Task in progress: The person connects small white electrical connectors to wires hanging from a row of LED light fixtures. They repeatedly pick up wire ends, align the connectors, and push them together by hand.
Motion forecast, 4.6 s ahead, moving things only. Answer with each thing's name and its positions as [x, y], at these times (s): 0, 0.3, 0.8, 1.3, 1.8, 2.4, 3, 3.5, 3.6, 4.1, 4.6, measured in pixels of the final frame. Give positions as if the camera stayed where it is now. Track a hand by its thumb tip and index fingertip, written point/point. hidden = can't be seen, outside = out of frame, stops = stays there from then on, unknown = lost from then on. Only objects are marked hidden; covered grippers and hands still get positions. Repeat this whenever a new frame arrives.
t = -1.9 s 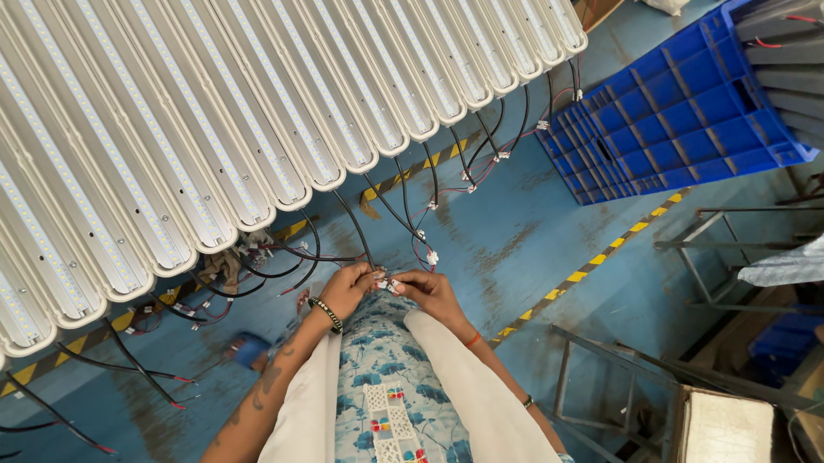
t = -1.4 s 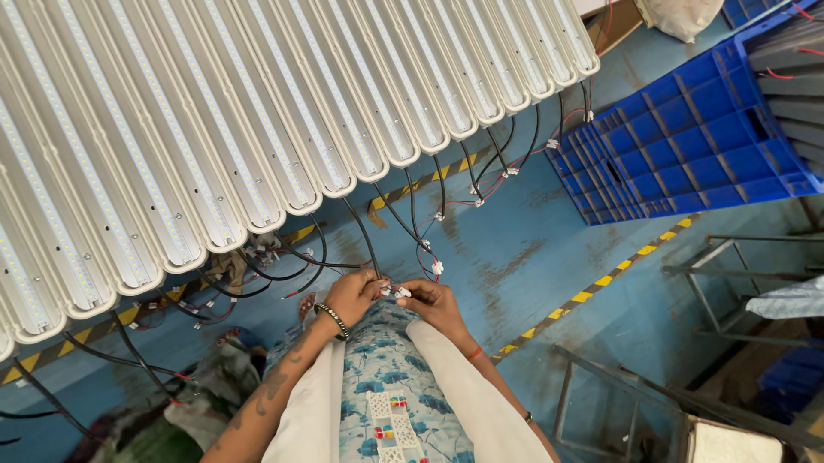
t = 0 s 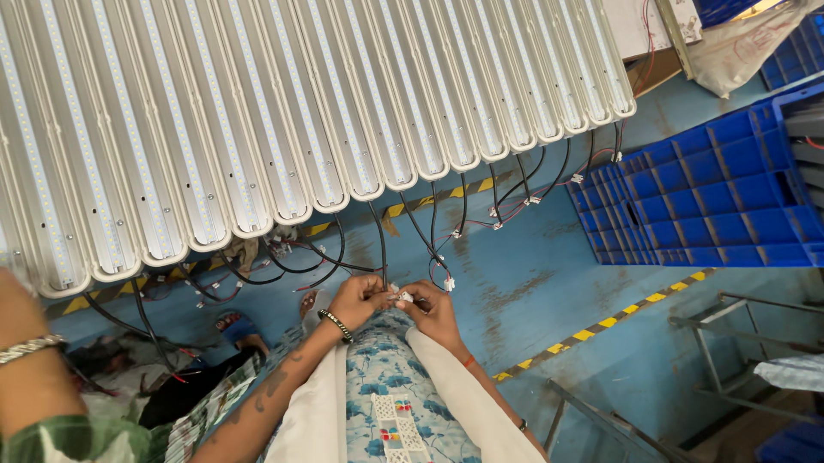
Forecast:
white wire connector: [404, 297] [400, 303] [398, 297] [397, 295] [396, 294] [405, 297] [401, 290] [399, 288] [401, 287] [403, 291] [425, 285]
black fixture cable: [381, 237] [381, 236] [382, 236] [383, 234] [379, 238] [373, 241] [363, 233] [361, 232] [365, 233] [370, 234] [383, 234]
left hand: [392, 296]/[385, 300] [386, 293]/[383, 291] [385, 291]/[382, 288] [387, 287]/[383, 285] [387, 290]/[378, 290] [389, 304]/[392, 297] [383, 284]/[394, 281] [383, 284]/[393, 281] [388, 286]/[396, 281] [385, 293]/[401, 287] [413, 279]/[417, 270]
right hand: [398, 303]/[398, 295] [393, 310]/[393, 298] [393, 304]/[393, 293] [391, 299]/[391, 289] [390, 297]/[390, 290] [403, 303]/[402, 297] [402, 295]/[402, 287] [401, 294]/[400, 284] [404, 293]/[403, 284] [403, 298]/[405, 291] [426, 296]/[421, 286]

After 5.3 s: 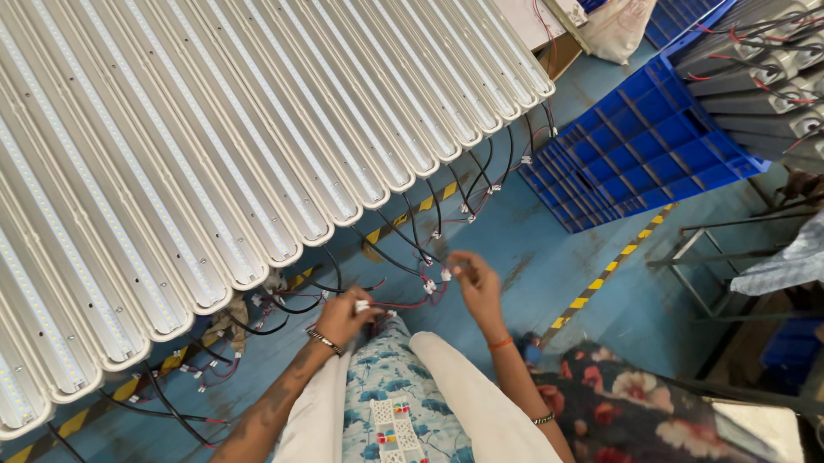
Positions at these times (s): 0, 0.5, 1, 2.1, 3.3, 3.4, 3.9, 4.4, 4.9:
white wire connector: [445, 274] [419, 284] stops
white wire connector: [362, 306] [352, 312] [411, 289] [407, 303] [395, 310] stops
black fixture cable: [335, 291] [335, 291] [347, 276] [323, 291] [315, 287] [311, 289] [306, 290] stops
left hand: [377, 310]/[365, 303] [364, 316]/[359, 302] [378, 273]/[385, 272] [379, 312]/[370, 303] [375, 305]/[360, 294] [378, 305]/[360, 293] [378, 306]/[361, 289] stops
right hand: [454, 266]/[453, 254] [363, 334]/[355, 310] [413, 295]/[408, 288] [411, 306]/[403, 304] [386, 315]/[384, 314] [386, 318]/[384, 318] [386, 311]/[385, 312] [400, 304]/[385, 297] [396, 316]/[395, 311]

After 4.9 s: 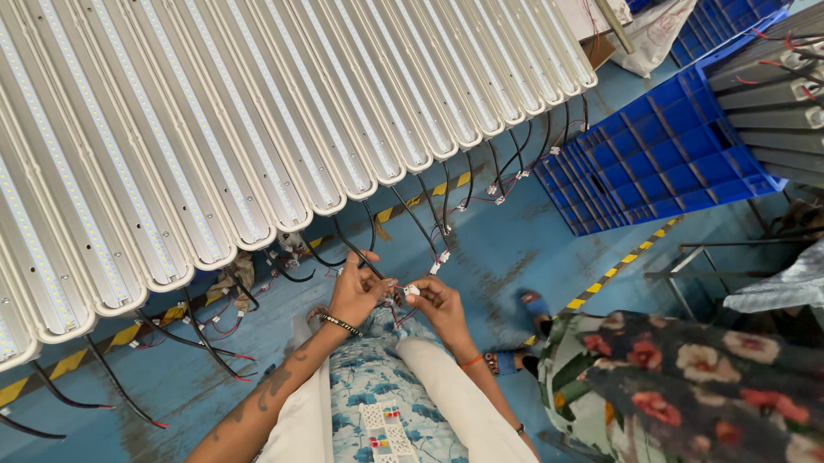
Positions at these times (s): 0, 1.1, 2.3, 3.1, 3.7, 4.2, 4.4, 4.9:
white wire connector: [412, 291] [402, 296] [407, 286] [405, 283] [399, 284] [403, 275] [402, 278] [404, 270]
black fixture cable: [354, 250] [356, 248] [345, 253] [338, 251] [337, 247] [318, 252] stops
left hand: [389, 283]/[374, 260] [388, 290]/[377, 268] [387, 281]/[396, 274] [386, 287]/[401, 271] [382, 283]/[395, 275] [383, 276]/[392, 270] stops
right hand: [409, 296]/[407, 290] [395, 302]/[395, 294] [409, 292]/[408, 282] [409, 287]/[405, 280] [400, 287]/[395, 281] [404, 282]/[399, 277] [401, 285]/[396, 279] [398, 274]/[396, 273]

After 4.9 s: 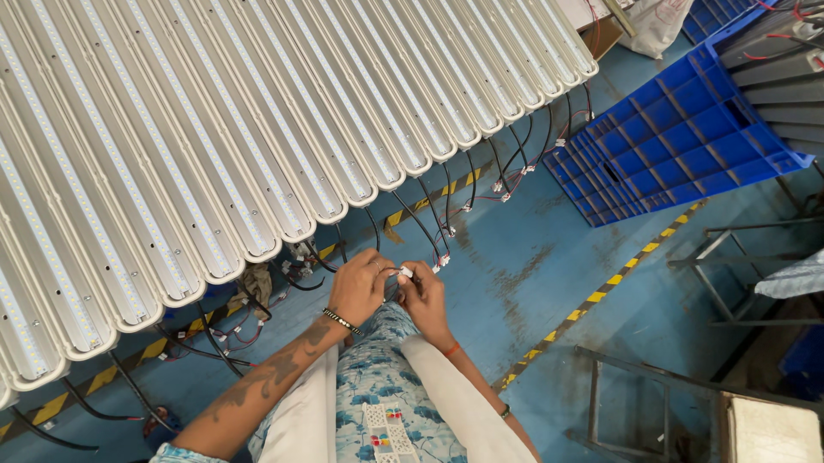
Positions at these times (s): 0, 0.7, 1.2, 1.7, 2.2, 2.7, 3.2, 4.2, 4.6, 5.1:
left hand: [387, 270]/[390, 269] [392, 264]/[391, 262] [396, 263]/[400, 259] [393, 261]/[399, 259] [395, 263]/[398, 263] [401, 262]/[404, 259] [395, 261]/[396, 261] [396, 261]/[396, 261] [396, 262]/[395, 264] [398, 256]/[395, 256]
right hand: [399, 276]/[398, 274] [401, 275]/[400, 268] [415, 274]/[413, 265] [412, 274]/[410, 266] [412, 270]/[410, 264] [414, 271]/[412, 263] [407, 273]/[407, 266] stops

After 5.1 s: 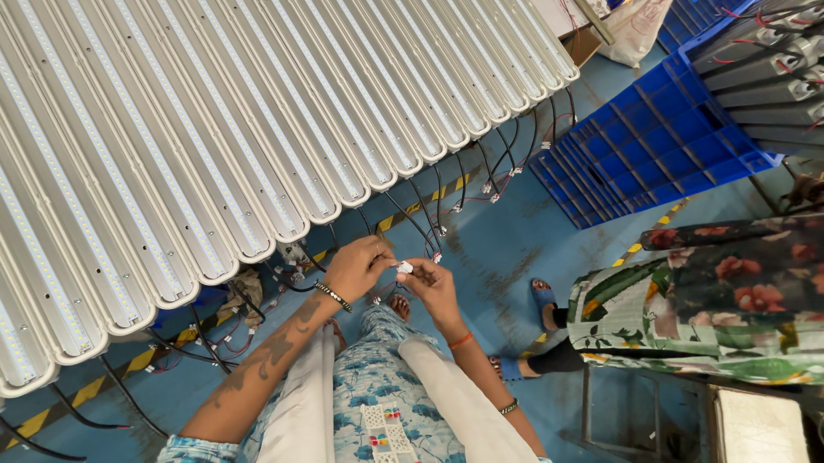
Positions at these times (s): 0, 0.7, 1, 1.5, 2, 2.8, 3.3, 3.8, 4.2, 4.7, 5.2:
white wire connector: [404, 268] [395, 271] [395, 265] [388, 255] [421, 267] stops
white wire connector: hidden [411, 291] [412, 294] [395, 304] [376, 312] [363, 366] [361, 396] [341, 394] [351, 372] [386, 298] [367, 300]
black fixture cable: [315, 262] [320, 259] [319, 255] [313, 255] [345, 254] [345, 254] [345, 254] [356, 247] [369, 248] stops
left hand: [393, 261]/[389, 261] [383, 272]/[378, 273] [382, 264]/[380, 264] [388, 256]/[385, 254] [361, 332]/[356, 301] [370, 376]/[371, 373] [345, 399]/[349, 389] [358, 287]/[352, 276] [395, 268]/[398, 273] [372, 278]/[379, 272] [351, 293]/[375, 284]
right hand: [400, 276]/[399, 266] [413, 294]/[422, 278] [422, 315]/[432, 290] [393, 311]/[392, 298] [377, 314]/[375, 314] [367, 367]/[363, 354] [367, 405]/[362, 392] [346, 401]/[340, 389] [352, 379]/[350, 367] [388, 301]/[385, 296] [367, 304]/[366, 298]

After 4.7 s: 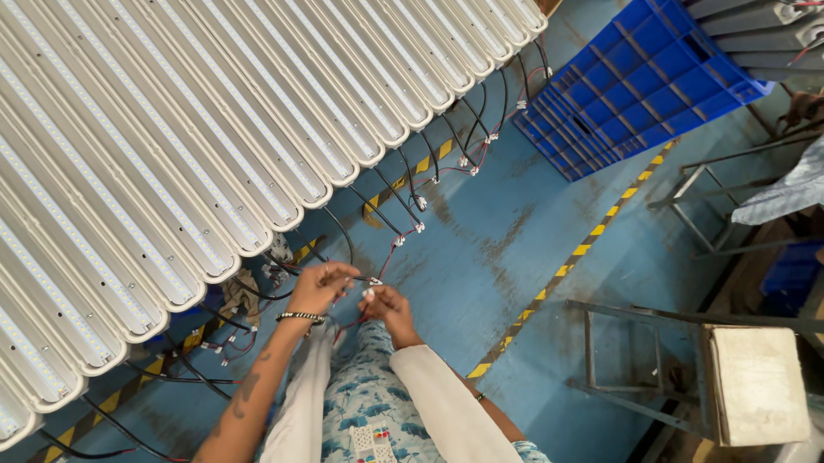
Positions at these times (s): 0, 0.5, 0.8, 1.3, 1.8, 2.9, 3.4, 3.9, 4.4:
white wire connector: [375, 282] [375, 282] [375, 282] [375, 282] [375, 282] [313, 335] stops
white wire connector: [368, 295] [348, 300] [335, 328] [338, 335] hidden hidden hidden hidden hidden
black fixture cable: [324, 258] [324, 258] [324, 258] [324, 258] [324, 258] [272, 297] [269, 302] stops
left hand: [348, 279]/[355, 271] [327, 297]/[351, 285] [323, 304]/[342, 292] [341, 317]/[335, 301] [339, 344]/[343, 337] [335, 315]/[335, 308] [342, 311]/[345, 306] stops
right hand: [369, 298]/[366, 293] [347, 305]/[346, 299] [336, 334]/[333, 327] [340, 341]/[337, 329] [365, 299]/[352, 283] [341, 325]/[343, 309] [347, 321]/[344, 316] stops

